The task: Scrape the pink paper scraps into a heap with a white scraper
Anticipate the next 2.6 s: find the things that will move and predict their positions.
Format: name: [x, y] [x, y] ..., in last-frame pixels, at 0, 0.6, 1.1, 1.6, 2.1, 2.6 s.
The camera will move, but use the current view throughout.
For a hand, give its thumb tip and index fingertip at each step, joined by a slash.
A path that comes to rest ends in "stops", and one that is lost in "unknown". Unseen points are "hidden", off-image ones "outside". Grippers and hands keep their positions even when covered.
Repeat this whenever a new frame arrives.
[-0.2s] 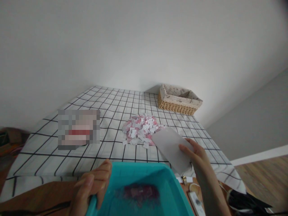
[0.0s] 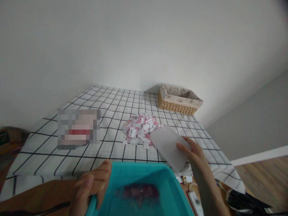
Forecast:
white plastic scraper: [170, 147] [166, 146] [167, 150] [166, 151] [172, 152] [189, 145]
right hand: [176, 143]/[176, 141] [172, 142]/[171, 140] [172, 144]/[172, 143] [172, 144]/[171, 143] [179, 146]/[177, 145] [197, 144]/[196, 141]

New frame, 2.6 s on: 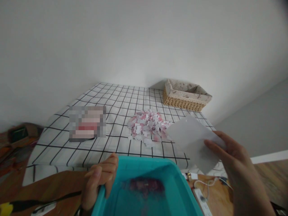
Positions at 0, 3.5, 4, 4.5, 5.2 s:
white plastic scraper: [196, 142] [170, 120] [187, 137] [169, 124] [159, 125]
teal plastic tub: [146, 190] [146, 179] [145, 180] stops
right hand: [204, 141]/[203, 137] [179, 122]/[178, 120] [193, 135]/[193, 137] [175, 122]/[177, 124] [169, 127]/[171, 127]

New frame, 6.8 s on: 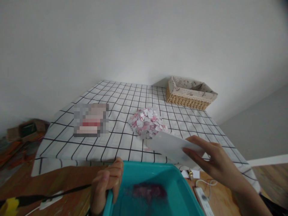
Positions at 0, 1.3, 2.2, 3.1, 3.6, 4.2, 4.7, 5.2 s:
white plastic scraper: [175, 148] [168, 134] [192, 132] [163, 120] [176, 122] [195, 146] [187, 153] [178, 156]
teal plastic tub: [151, 191] hidden [149, 178] [149, 178] [150, 179] [151, 187] [152, 190] [152, 190]
right hand: [184, 150]/[184, 150] [181, 135]/[178, 134] [199, 128]/[198, 129] [170, 123]/[174, 125] [186, 124]/[189, 127] [208, 147]/[206, 146] [199, 154]/[198, 154] [192, 154]/[192, 157]

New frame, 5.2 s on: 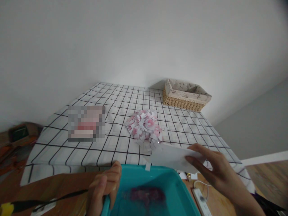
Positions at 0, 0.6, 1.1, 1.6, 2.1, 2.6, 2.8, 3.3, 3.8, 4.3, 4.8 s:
white plastic scraper: [175, 158] [172, 152] [170, 160] [184, 142] [185, 142] [176, 141] stops
teal plastic tub: [149, 194] [148, 195] [148, 196] [149, 196] [149, 201] [148, 193] [147, 194] [146, 194] [146, 196] stops
left hand: [105, 174]/[110, 210] [105, 175]/[109, 212] [104, 173]/[110, 212] [105, 175]/[109, 210] [105, 173]/[110, 210] [100, 164]/[102, 202] [103, 161]/[106, 198] [100, 162]/[106, 199] stops
right hand: [188, 156]/[188, 158] [185, 150]/[186, 152] [182, 158]/[182, 159] [195, 144]/[195, 145] [195, 143]/[197, 144] [186, 133]/[187, 129] [172, 141]/[170, 136] [146, 179]/[150, 184] [147, 186]/[150, 194] [153, 171]/[151, 170] [157, 182]/[160, 192]

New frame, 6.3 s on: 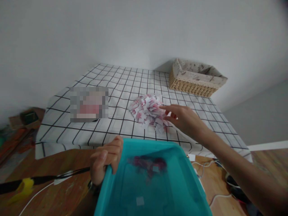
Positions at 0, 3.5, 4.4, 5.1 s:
white plastic scraper: [184, 129] [194, 116] [179, 105] [186, 114]
teal plastic tub: [151, 180] [150, 164] [152, 166] [153, 166]
right hand: [165, 117]/[160, 110] [205, 114]/[203, 116] [187, 106]/[185, 109] [197, 114]/[195, 116]

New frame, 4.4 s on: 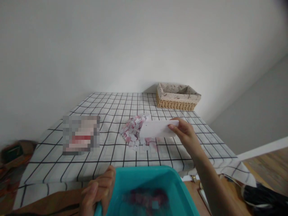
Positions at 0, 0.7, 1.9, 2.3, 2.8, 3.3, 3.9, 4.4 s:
white plastic scraper: [158, 129] [169, 134] [179, 139] [181, 140] [182, 141] [182, 144] [182, 155] [185, 155]
teal plastic tub: [145, 195] [145, 195] [146, 205] [146, 203] [143, 200] [149, 201] stops
left hand: [97, 179]/[103, 215] [98, 180]/outside [99, 184]/outside [98, 180]/outside [100, 186]/outside [108, 189]/outside [104, 189]/outside [105, 188]/outside
right hand: [170, 126]/[170, 128] [181, 131]/[180, 133] [191, 137]/[192, 139] [192, 138]/[193, 140] [195, 139]/[194, 141] [195, 143]/[195, 145] [196, 154]/[194, 154] [200, 153]/[197, 154]

